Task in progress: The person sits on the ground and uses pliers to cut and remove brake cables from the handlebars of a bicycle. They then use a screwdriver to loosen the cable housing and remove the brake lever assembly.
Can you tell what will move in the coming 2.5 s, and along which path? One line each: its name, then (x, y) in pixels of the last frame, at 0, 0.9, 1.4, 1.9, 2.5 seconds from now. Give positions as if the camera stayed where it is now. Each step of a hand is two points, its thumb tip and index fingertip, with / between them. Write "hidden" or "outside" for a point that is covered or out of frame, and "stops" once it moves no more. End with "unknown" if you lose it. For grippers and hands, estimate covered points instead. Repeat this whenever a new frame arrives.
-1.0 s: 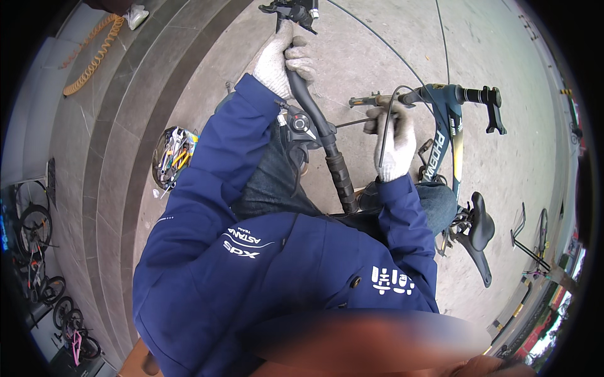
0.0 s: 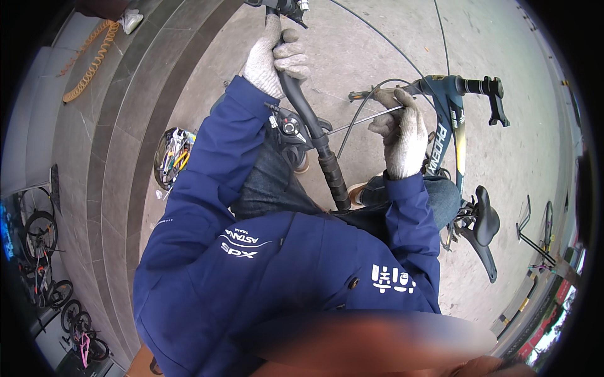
black bicycle handlebar with levers: (294, 95) (290, 82) (291, 74) (281, 74) (286, 74)
black brake cable housing: (368, 96) (381, 90) stops
left hand: (268, 21)/(286, 38) (272, 20)/(278, 39) (267, 18)/(270, 36) (264, 14)/(272, 28) (265, 8)/(276, 21)
right hand: (411, 108)/(396, 90) (346, 129)/(348, 124) (299, 140)/(327, 94) (298, 124)/(308, 94) (293, 140)/(313, 112)

